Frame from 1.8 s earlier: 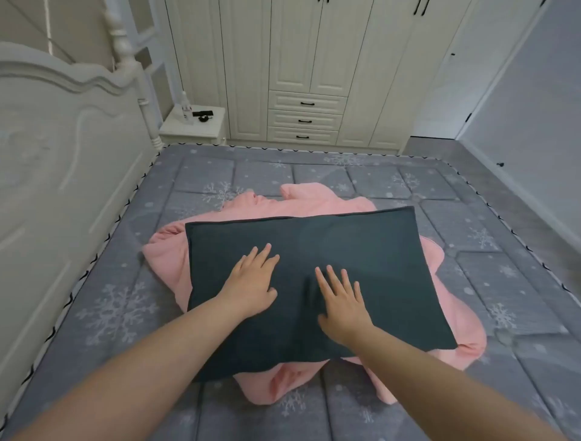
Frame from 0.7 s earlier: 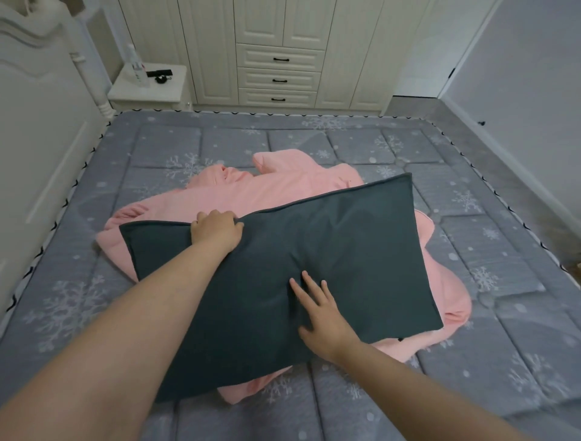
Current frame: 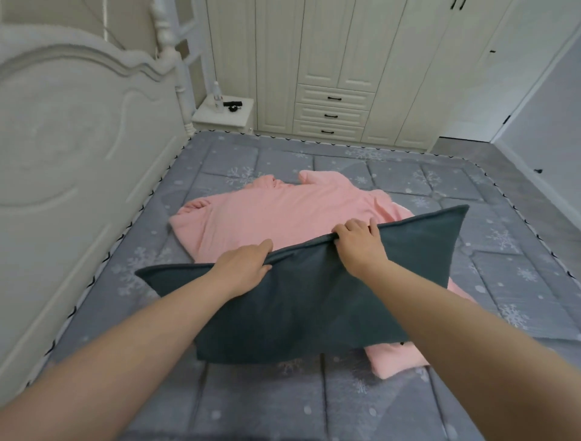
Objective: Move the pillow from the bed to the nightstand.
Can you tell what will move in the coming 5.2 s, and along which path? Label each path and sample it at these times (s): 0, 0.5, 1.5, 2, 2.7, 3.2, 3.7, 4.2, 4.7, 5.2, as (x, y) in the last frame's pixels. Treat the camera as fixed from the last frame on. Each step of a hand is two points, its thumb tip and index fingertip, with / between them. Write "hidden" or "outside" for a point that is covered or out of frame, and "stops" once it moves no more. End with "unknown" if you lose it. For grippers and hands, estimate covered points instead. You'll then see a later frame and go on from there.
dark green pillow: (304, 300) (226, 337) hidden hidden outside outside outside outside stops
left hand: (271, 264)/(263, 260) (171, 328)/(142, 326) unknown
right hand: (340, 238)/(336, 229) (251, 265)/(260, 263) unknown

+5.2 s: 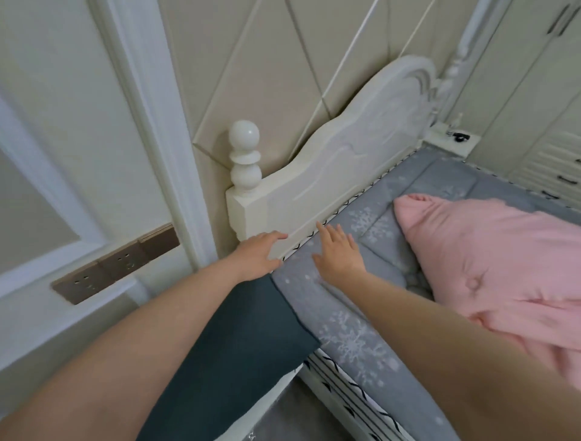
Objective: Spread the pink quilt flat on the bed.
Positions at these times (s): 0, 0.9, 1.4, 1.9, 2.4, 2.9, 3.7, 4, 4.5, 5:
pink quilt: (504, 268) (504, 268) (504, 268) (504, 268) (504, 268) (532, 292) (547, 300) (553, 304) stops
left hand: (281, 260)/(286, 234) (521, 298)/(541, 289) (515, 276)/(530, 270) (521, 268)/(535, 268) (552, 288)/(564, 287) (551, 292)/(566, 290) outside outside (556, 251)/(548, 252) (497, 223)/(490, 223)
right hand: (317, 250)/(323, 218) (579, 327)/outside outside outside outside outside outside/(576, 281) (570, 301)/(553, 299) (571, 310)/(572, 304) (536, 287)/(532, 282)

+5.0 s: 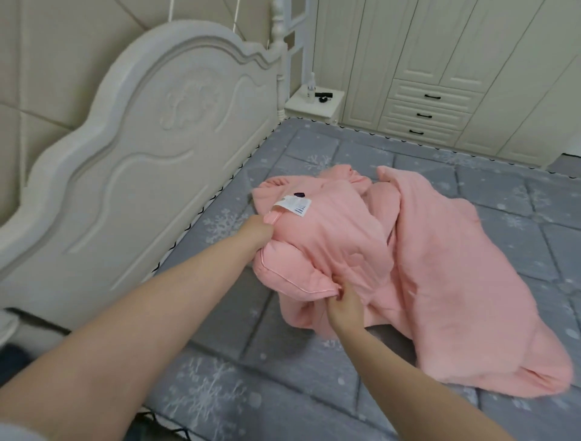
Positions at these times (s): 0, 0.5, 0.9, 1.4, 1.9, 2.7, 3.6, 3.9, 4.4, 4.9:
pink quilt: (390, 268) (324, 253) (272, 253) (256, 257) (328, 254) (328, 254) (328, 254) (328, 254) (330, 255) (321, 264)
left hand: (267, 230)/(270, 228) (111, 253)/(129, 241) (62, 297)/(75, 296) (78, 317)/(84, 307) (117, 325)/(128, 323) (228, 299)/(240, 295) (313, 283)/(311, 272) (328, 270)/(318, 255) (351, 255)/(328, 241) (345, 272)/(342, 274)
right hand: (328, 290)/(329, 280) (185, 314)/(184, 302) (137, 340)/(139, 329) (136, 361)/(138, 348) (141, 370)/(143, 347) (283, 349)/(299, 326) (364, 328)/(376, 313) (369, 310)/(380, 295) (381, 323)/(389, 307) (392, 320)/(396, 314)

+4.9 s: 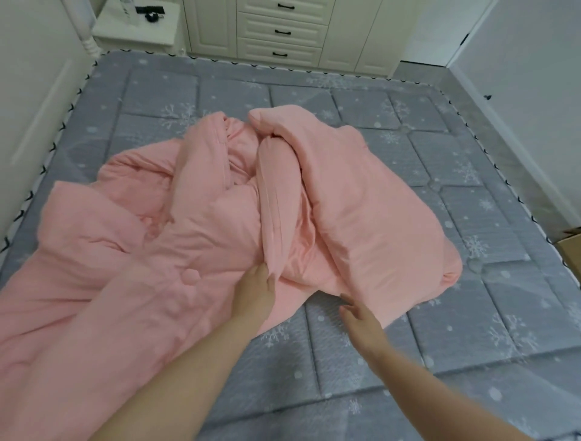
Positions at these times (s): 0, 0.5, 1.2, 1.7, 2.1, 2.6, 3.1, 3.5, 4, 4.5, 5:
pink quilt: (231, 246) (222, 269) (223, 263) (222, 282) (220, 289) (239, 279) (259, 297) (311, 293) (378, 282) (402, 244) (384, 251)
left hand: (269, 272)/(266, 273) (296, 393)/(293, 386) (305, 312)/(267, 279) outside/(326, 424) outside/(274, 400) (398, 389)/(397, 398) outside outside unknown
right hand: (341, 309)/(341, 296) (308, 292)/(319, 276) (315, 410)/(306, 402) (364, 325)/(368, 334) (513, 270)/(505, 273) outside outside outside outside outside outside

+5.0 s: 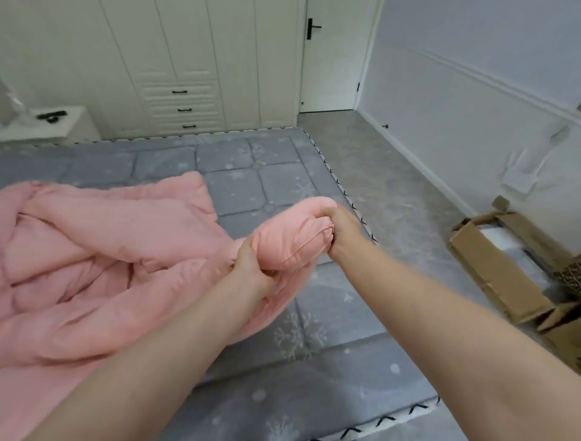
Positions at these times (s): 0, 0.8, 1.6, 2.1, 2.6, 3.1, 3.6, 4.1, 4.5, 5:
pink quilt: (118, 268) (134, 406) (288, 411) (357, 400) (404, 425) (435, 315) (422, 309) (212, 330) stops
left hand: (269, 232)/(267, 239) outside (413, 419)/(399, 414) outside outside (499, 361)/(478, 380) (505, 352)/(488, 360) (513, 361)/(513, 358) (508, 308)/(510, 304) (467, 243)/(472, 238)
right hand: (316, 218)/(321, 204) (270, 370)/(266, 368) (419, 342)/(405, 326) (464, 375)/(425, 354) (490, 405)/(454, 369) (496, 307)/(464, 287) (502, 324)/(487, 320) (514, 333)/(501, 333) (495, 282)/(479, 277) (462, 204)/(453, 202)

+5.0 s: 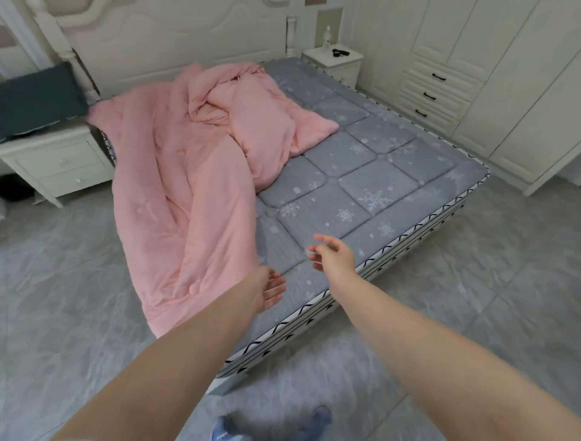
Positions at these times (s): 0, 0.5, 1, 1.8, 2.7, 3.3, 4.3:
pink quilt: (204, 173) (204, 173) (204, 173) (204, 173) (207, 189) (215, 167) (220, 165)
left hand: (276, 275)/(281, 276) (313, 249)/(318, 251) (270, 220)/(269, 223) (261, 221)/(261, 225) (212, 232)/(209, 226) (234, 242)/(239, 240) (253, 189)/(254, 202)
right hand: (319, 251)/(315, 238) (362, 228)/(361, 217) (323, 207)/(321, 200) (279, 217)/(273, 214) (280, 226)/(274, 226) (251, 177)/(259, 187) (286, 179)/(279, 192)

